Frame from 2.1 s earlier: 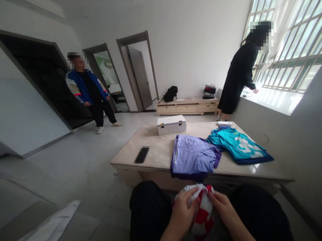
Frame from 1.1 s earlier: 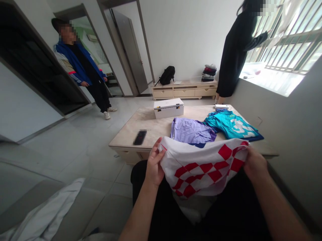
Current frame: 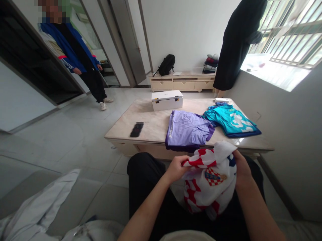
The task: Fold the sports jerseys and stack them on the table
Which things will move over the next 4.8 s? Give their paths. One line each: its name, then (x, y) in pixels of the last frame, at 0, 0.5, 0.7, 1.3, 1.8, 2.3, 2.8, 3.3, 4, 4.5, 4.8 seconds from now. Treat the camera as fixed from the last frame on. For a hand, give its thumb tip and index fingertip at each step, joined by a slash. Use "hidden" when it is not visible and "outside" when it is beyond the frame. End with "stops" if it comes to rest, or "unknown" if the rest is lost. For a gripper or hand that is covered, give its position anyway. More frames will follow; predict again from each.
red and white checkered jersey: (210, 177) (196, 170) (202, 163) (198, 168) (189, 180) (182, 164) (194, 150) (195, 147) (200, 156) (203, 154) (200, 149)
left hand: (193, 164)/(195, 163) (200, 153)/(200, 142) (193, 164)/(186, 144) (169, 148)/(172, 147) (186, 156)/(192, 160) (157, 134)/(160, 135) (168, 123)/(166, 122) (167, 119)/(167, 119) (208, 110)/(202, 116) (204, 110)/(204, 124) (199, 130)/(191, 110)
right hand: (226, 144)/(213, 147) (191, 163)/(191, 159) (207, 148)/(206, 144) (228, 144)/(227, 142) (203, 162)/(199, 148) (209, 140)/(202, 140) (229, 121)/(228, 124) (226, 116)/(232, 118) (200, 109)/(208, 120) (199, 121)/(206, 125) (204, 117)/(204, 122)

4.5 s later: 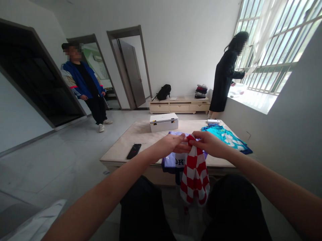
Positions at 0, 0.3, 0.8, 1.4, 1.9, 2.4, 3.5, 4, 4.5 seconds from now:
red and white checkered jersey: (193, 171) (191, 167) (184, 167) (184, 171) (180, 174) (178, 175) (178, 60) (183, 155) (182, 141)
left hand: (189, 134)/(193, 145) (189, 149)/(183, 133) (182, 140)/(181, 139) (181, 143)/(178, 148) (183, 143)/(181, 145) (169, 144)/(169, 147) (156, 22)/(162, 23) (169, 149)/(169, 152) (173, 128)/(170, 124)
right hand: (189, 142)/(195, 146) (191, 139)/(193, 143) (199, 133)/(196, 134) (196, 140)/(195, 138) (194, 175)/(188, 171) (196, 166)/(195, 169) (227, 17)/(214, 37) (201, 158)/(198, 159) (192, 129)/(192, 126)

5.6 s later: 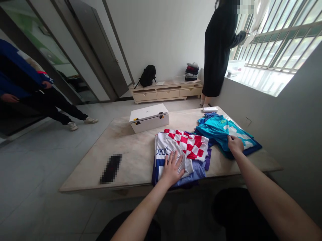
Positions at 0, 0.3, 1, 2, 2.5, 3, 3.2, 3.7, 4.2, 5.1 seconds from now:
turquoise jersey: (226, 133) (227, 132) (177, 174) (190, 169) (193, 164) (189, 186) (180, 198) (175, 198) (193, 181) (183, 197)
left hand: (184, 170)/(183, 155) (188, 175)/(185, 160) (176, 160)/(179, 156) (168, 164)/(164, 158) (127, 158)/(122, 153) (147, 164)/(151, 159) (159, 169)/(163, 163) (169, 174)/(166, 158) (166, 171)/(172, 165) (179, 175)/(176, 162)
right hand: (228, 136)/(227, 138) (245, 124)/(236, 123) (185, 169)/(181, 157) (207, 146)/(202, 145) unknown

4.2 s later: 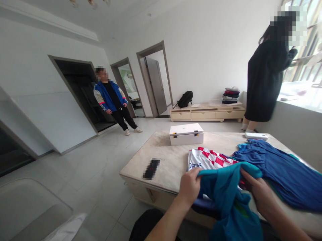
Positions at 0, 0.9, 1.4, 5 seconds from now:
turquoise jersey: (229, 193) (218, 204) (222, 196) (224, 171)
left hand: (203, 176)/(208, 173) (214, 183)/(212, 171) (206, 175)/(203, 175) (194, 176)/(193, 167)
right hand: (236, 169)/(234, 169) (220, 181)/(220, 184) (243, 170)/(242, 167) (289, 194)/(293, 194)

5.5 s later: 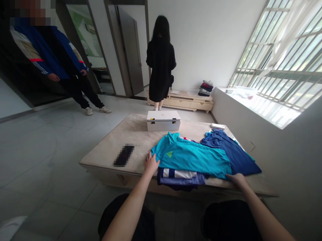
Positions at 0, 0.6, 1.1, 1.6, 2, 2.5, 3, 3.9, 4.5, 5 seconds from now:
turquoise jersey: (191, 155) (170, 153) (169, 153) (175, 151) (178, 157) (181, 206) (228, 139) (192, 148) (190, 149) (191, 152)
left hand: (158, 160)/(155, 154) (151, 155)/(151, 152) (153, 164)/(159, 155) (155, 165)/(165, 157) (151, 160)/(158, 161) (128, 153)/(132, 155) (193, 113)/(194, 116) (171, 147)/(170, 145) (169, 145)/(166, 141) (181, 164)/(181, 154)

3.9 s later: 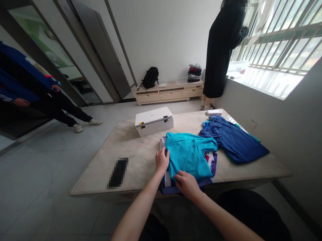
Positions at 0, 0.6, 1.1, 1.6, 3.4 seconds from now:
turquoise jersey: (187, 155) (186, 157) (188, 159) (193, 167) (193, 167)
left hand: (168, 151)/(167, 148) (165, 149)/(161, 144) (182, 167)/(180, 155) (180, 173)/(180, 161) outside
right hand: (177, 181)/(173, 179) (168, 189)/(163, 188) (210, 152)/(208, 149) (249, 149)/(248, 151) unknown

